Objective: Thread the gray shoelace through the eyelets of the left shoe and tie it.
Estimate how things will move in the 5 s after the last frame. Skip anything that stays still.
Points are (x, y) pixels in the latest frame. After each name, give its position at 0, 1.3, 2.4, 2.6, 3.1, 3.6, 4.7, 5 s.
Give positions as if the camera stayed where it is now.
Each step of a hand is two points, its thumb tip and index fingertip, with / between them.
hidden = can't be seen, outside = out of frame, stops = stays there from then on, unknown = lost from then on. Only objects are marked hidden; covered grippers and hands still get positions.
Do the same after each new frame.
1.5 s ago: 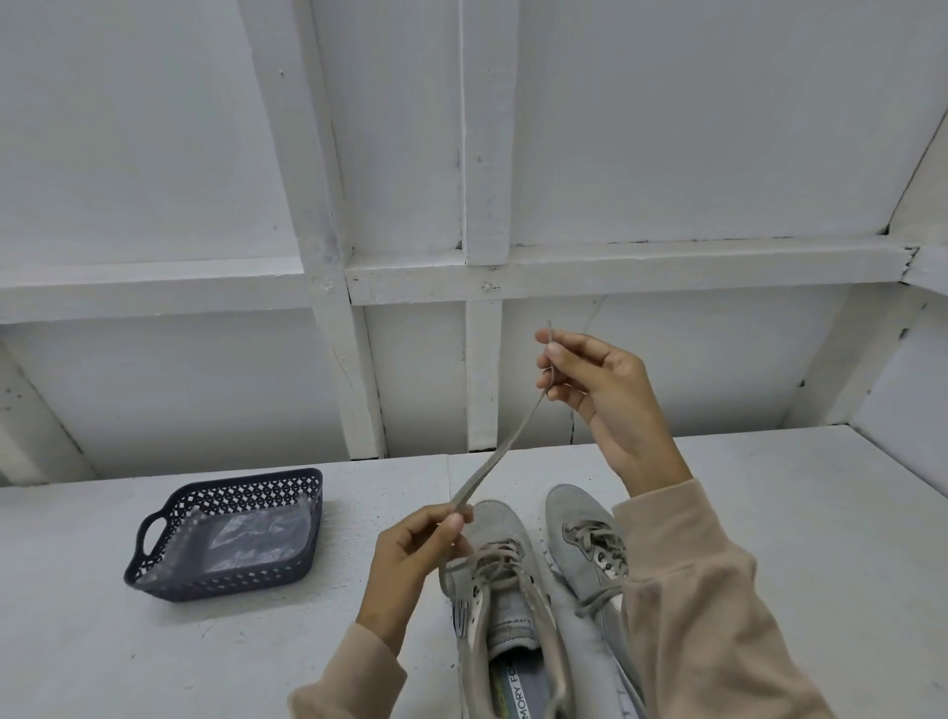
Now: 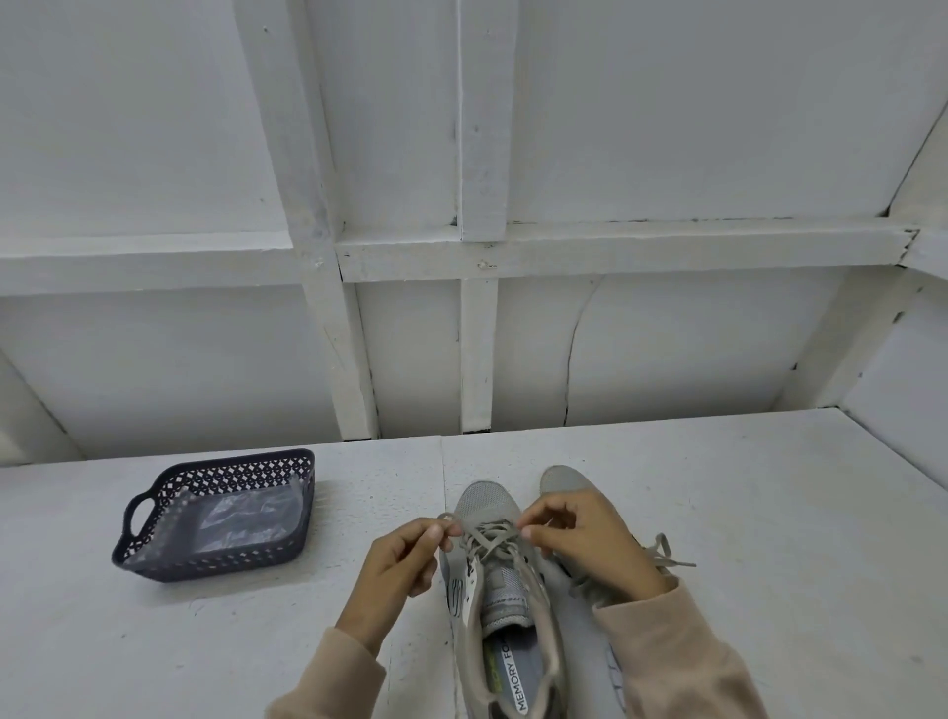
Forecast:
left hand: (439, 529)/(462, 532) (458, 568)/(466, 570) (463, 566)/(466, 570) (463, 565)/(468, 570) (474, 570)/(481, 562) (485, 577)/(497, 559) (510, 569)/(505, 570) (514, 565)/(508, 564)
right hand: (524, 531)/(516, 529) (518, 559)/(509, 559) (479, 567)/(479, 563) (489, 586)/(480, 565) (481, 577)/(479, 564) (497, 563)/(494, 565) (510, 562)/(513, 499) (509, 561)/(511, 492)

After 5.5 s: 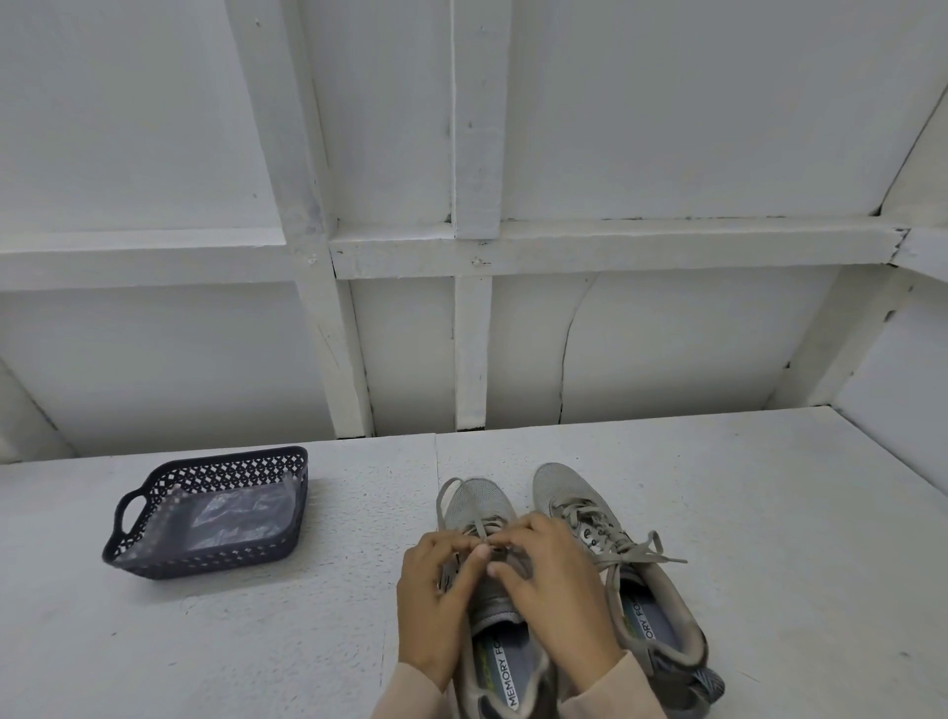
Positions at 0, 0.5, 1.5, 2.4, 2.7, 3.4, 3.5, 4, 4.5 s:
gray shoelace: (483, 529) (483, 530) (486, 527) (481, 535) (487, 550) (485, 427) (477, 423) (480, 400) (477, 420)
left hand: (489, 551)/(487, 545) (495, 547)/(491, 537) (499, 547)/(479, 537) (504, 550)/(486, 503) (532, 562)/(525, 537) (528, 566)/(515, 558) (523, 563)/(509, 554) (521, 566)/(512, 555) (470, 393)/(486, 398)
right hand: (485, 556)/(479, 528) (499, 545)/(494, 542) (501, 558)/(492, 534) (488, 543)/(483, 534) (487, 545)/(484, 537) (488, 258)/(488, 253) (477, 261)/(476, 258) (480, 219)/(478, 218) (477, 239)/(471, 238)

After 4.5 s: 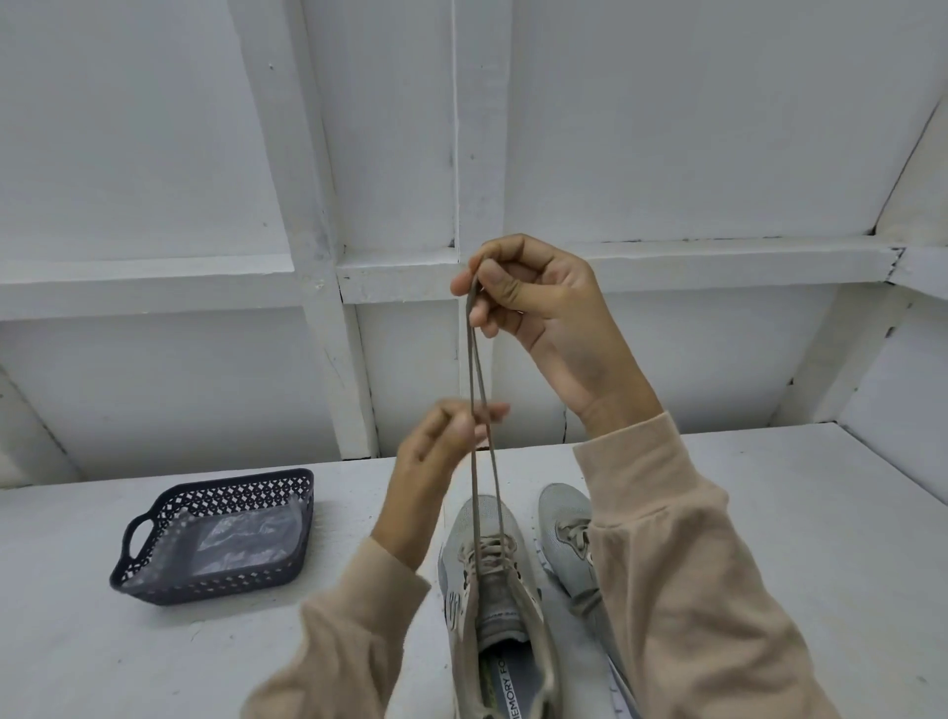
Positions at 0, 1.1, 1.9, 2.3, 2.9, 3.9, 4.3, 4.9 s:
gray shoelace: (483, 445) (487, 557) stops
left hand: (475, 417)/(491, 421) (439, 520)/(442, 495) (459, 594)/(464, 591) (465, 581)/(471, 587) (508, 607)/(487, 569) (480, 585)/(479, 595) (466, 585)/(481, 578) (497, 606)/(503, 597)
right hand: (480, 270)/(475, 270) (530, 554)/(514, 558) (528, 580)/(511, 580) (531, 580)/(514, 583) (489, 591)/(497, 553) (501, 586)/(500, 569) (531, 578)/(509, 571) (528, 577)/(508, 571)

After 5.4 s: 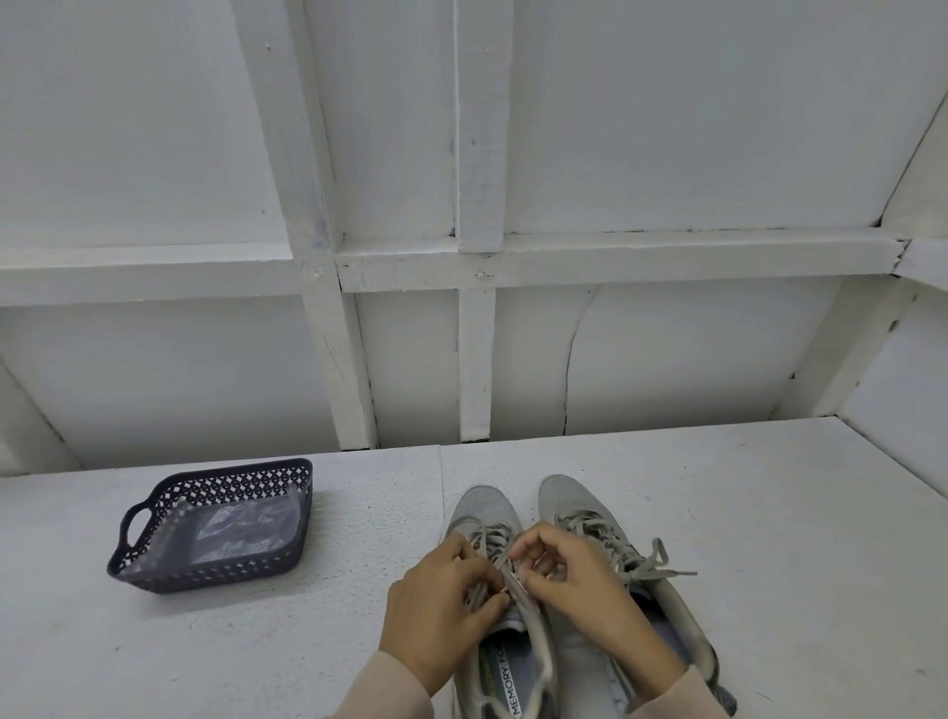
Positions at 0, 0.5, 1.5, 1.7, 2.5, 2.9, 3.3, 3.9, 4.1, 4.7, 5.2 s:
gray shoelace: (492, 546) (488, 543) (490, 546) (488, 544) (493, 545) (494, 550) (490, 539) (501, 544) (508, 533) (511, 468) (516, 474)
left hand: (515, 592)/(503, 575) (484, 595)/(487, 566) (511, 592)/(499, 577) (509, 599)/(488, 583) (491, 587)/(477, 555) (486, 583)/(482, 550) (554, 617)/(531, 546) (546, 581)/(541, 567) (550, 588)/(546, 580) (544, 585)/(533, 576) (549, 586)/(547, 572)
right hand: (522, 574)/(507, 563) (504, 579)/(495, 567) (499, 590)/(502, 577) (497, 589)/(496, 569) (486, 585)/(483, 554) (491, 575)/(484, 563) (498, 575)/(487, 571) (490, 492)/(494, 488) (496, 454)/(500, 446) (504, 346)/(511, 330) (512, 351)/(500, 327)

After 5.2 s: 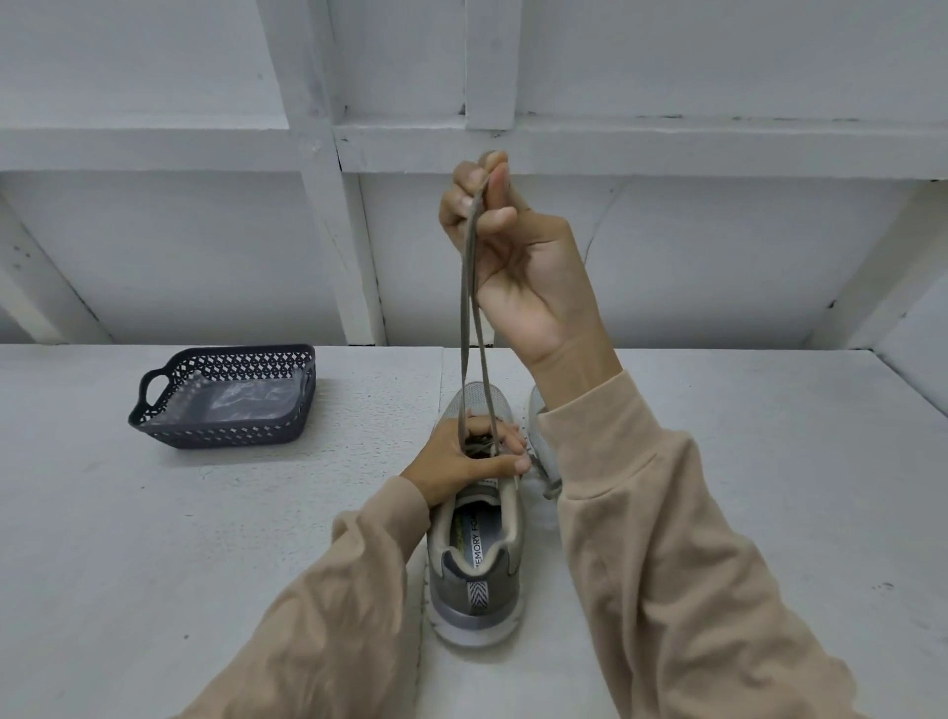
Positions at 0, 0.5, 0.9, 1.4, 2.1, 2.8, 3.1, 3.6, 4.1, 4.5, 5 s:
gray shoelace: (472, 326) (476, 327) (481, 348) (482, 391) (475, 448) stops
left hand: (523, 467)/(520, 453) (526, 458)/(526, 454) (458, 255)/(511, 279) (447, 258)/(459, 243) (428, 492)/(436, 504) (430, 472)/(434, 471) (429, 473)/(438, 468) (446, 471)/(453, 463) (448, 477)/(450, 466) (447, 475)/(448, 468) (457, 474)/(452, 462)
right hand: (469, 182)/(466, 164) (465, 186)/(476, 174) (481, 215)/(486, 203) (546, 197)/(554, 187) (527, 481)/(517, 480) (514, 473)/(514, 468) (513, 473)/(513, 471) (522, 472)/(513, 471) (517, 472)/(509, 463) (519, 473)/(506, 456) (507, 464)/(498, 438)

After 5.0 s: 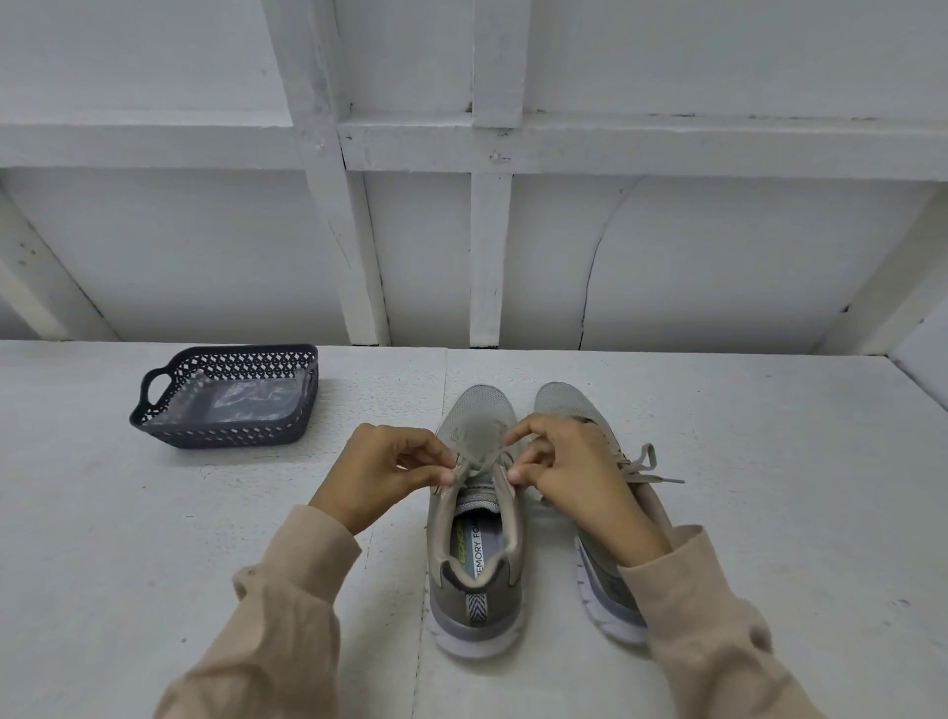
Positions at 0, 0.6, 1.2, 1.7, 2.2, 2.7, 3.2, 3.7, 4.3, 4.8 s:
gray shoelace: (480, 455) (482, 463) (479, 459) (480, 453) (479, 443) (479, 446) (479, 445) (478, 444) (477, 438) (474, 433)
left hand: (459, 481)/(454, 469) (457, 487)/(466, 481) (489, 494)/(478, 488) (455, 510)/(466, 502) (435, 514)/(446, 497) (455, 475)/(464, 480) (475, 484)/(442, 465) (465, 485)/(426, 469) (508, 510)/(466, 412) (514, 517)/(444, 405)
right hand: (510, 471)/(501, 444) (497, 523)/(489, 450) (491, 498)/(483, 463) (493, 512)/(489, 486) (501, 505)/(489, 491) (482, 482)/(470, 473) (467, 480)/(458, 458) (470, 476)/(460, 473) (492, 468)/(463, 466) (478, 359)/(475, 362)

